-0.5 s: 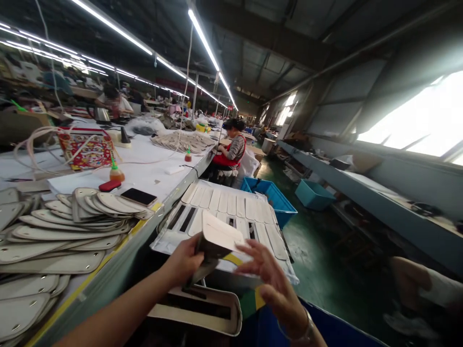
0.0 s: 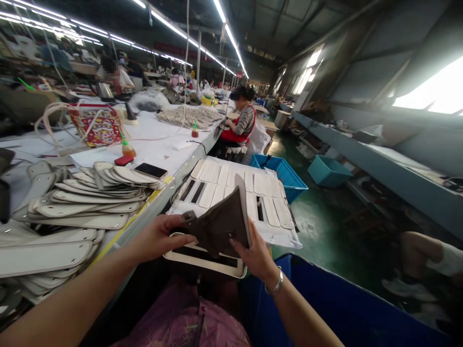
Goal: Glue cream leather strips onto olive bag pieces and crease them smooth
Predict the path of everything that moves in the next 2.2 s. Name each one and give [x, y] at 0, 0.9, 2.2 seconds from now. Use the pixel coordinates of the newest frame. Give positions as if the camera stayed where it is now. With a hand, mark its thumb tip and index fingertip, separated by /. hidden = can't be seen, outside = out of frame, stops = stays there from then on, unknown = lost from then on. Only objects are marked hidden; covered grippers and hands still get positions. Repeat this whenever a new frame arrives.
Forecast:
olive insert with cream strip: [221, 224] [197, 242] [207, 251]
olive bag body with handle: [205, 263] [197, 269] [205, 280]
left hand: [192, 239]/[201, 224] [169, 245]/[170, 237] [188, 272]/[195, 256]
right hand: [235, 239]/[244, 212] [213, 264]/[211, 230] [210, 258]/[204, 237]

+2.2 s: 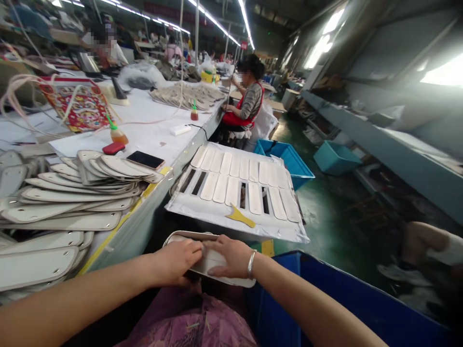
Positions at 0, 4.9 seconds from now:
left hand: [188, 287]/[196, 266] [165, 243]/[162, 254]

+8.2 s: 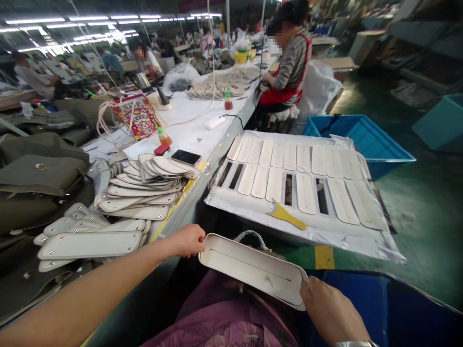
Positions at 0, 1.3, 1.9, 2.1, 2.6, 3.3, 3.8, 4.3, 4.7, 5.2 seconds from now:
olive insert with cream strip: [252, 271] [253, 270] [253, 270] [253, 267] [247, 266] [242, 263] [242, 261] [241, 261] [241, 260] [250, 267]
olive bag body with handle: [247, 285] [248, 286] [247, 283] [247, 281] [246, 283] [244, 276] [244, 274] [243, 274] [243, 272] [245, 283]
left hand: [201, 246]/[200, 251] [202, 246]/[198, 251] [206, 234]/[199, 251] [212, 242]/[201, 247] [210, 248]/[203, 255] [269, 294]/[292, 290] [268, 292]/[291, 287] [269, 293]/[290, 288] [275, 305]/[294, 286] [205, 242]/[198, 245]
right hand: [304, 283]/[305, 299] [307, 285]/[304, 297] [305, 281]/[304, 296] [304, 279]/[305, 295] [312, 288]/[312, 302] [303, 275]/[306, 308] [297, 284]/[308, 315] [305, 288]/[307, 299] [292, 279]/[305, 296] [291, 278]/[307, 300]

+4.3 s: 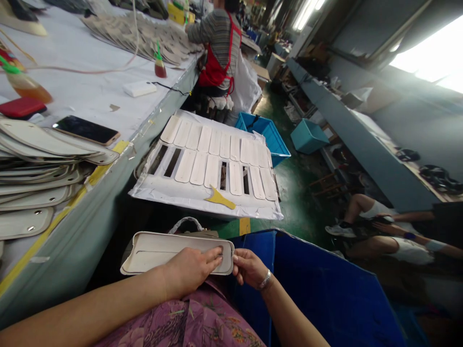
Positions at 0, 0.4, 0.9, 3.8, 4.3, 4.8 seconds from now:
olive insert with cream strip: [179, 253] [179, 251] [188, 255] [190, 261] [184, 257] [188, 257]
olive bag body with handle: [182, 264] [181, 262] [182, 274] [196, 249] [183, 244] [179, 241]
left hand: [206, 272]/[223, 260] [211, 280]/[226, 257] [129, 247]/[117, 252] [177, 247]/[197, 237] [148, 243]/[173, 231] [155, 256]/[163, 231]
right hand: [234, 257]/[234, 263] [225, 253]/[233, 262] [224, 252]/[234, 265] [209, 243]/[200, 242] [175, 236]/[168, 242] [182, 234]/[176, 238]

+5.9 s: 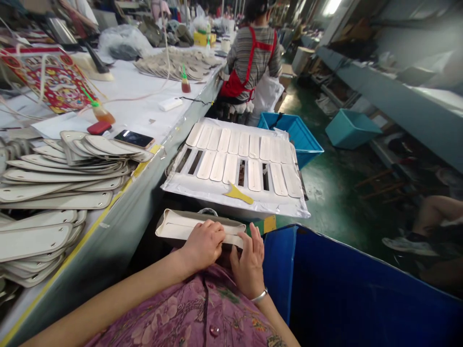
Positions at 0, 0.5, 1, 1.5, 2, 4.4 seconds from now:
olive insert with cream strip: [202, 229] [200, 232] [199, 232] [191, 229] [198, 230] [194, 238]
olive bag body with handle: [204, 220] [201, 250] [187, 246] [195, 244] [190, 246] [202, 227]
yellow plastic scraper: [238, 194] [238, 194] [238, 194] [238, 194] [238, 194] [248, 236]
left hand: [221, 245]/[222, 245] [193, 244]/[189, 245] [170, 238]/[171, 241] [151, 235]/[158, 237] [163, 237]/[170, 215] [231, 221]/[238, 224]
right hand: [238, 249]/[236, 238] [216, 267]/[212, 248] [197, 256]/[190, 242] [170, 251]/[161, 238] [199, 264]/[196, 245] [237, 215]/[243, 225]

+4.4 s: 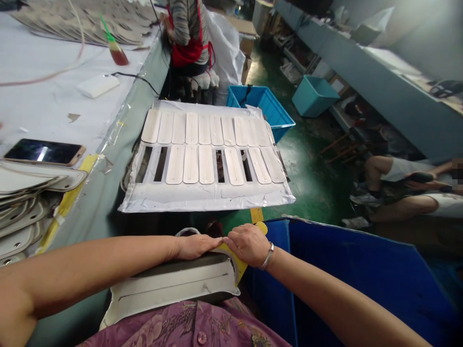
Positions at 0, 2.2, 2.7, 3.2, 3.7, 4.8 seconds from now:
olive bag body with handle: [181, 267] hidden [176, 300] [166, 308] [163, 304] [159, 308]
yellow plastic scraper: [240, 253] [224, 303] [279, 268] [261, 298] [256, 292] [281, 251]
right hand: [223, 239]/[233, 245] [227, 260]/[221, 278] [279, 261]/[267, 271] [254, 295]/[256, 289] [245, 285]/[245, 285] [278, 259]/[276, 239]

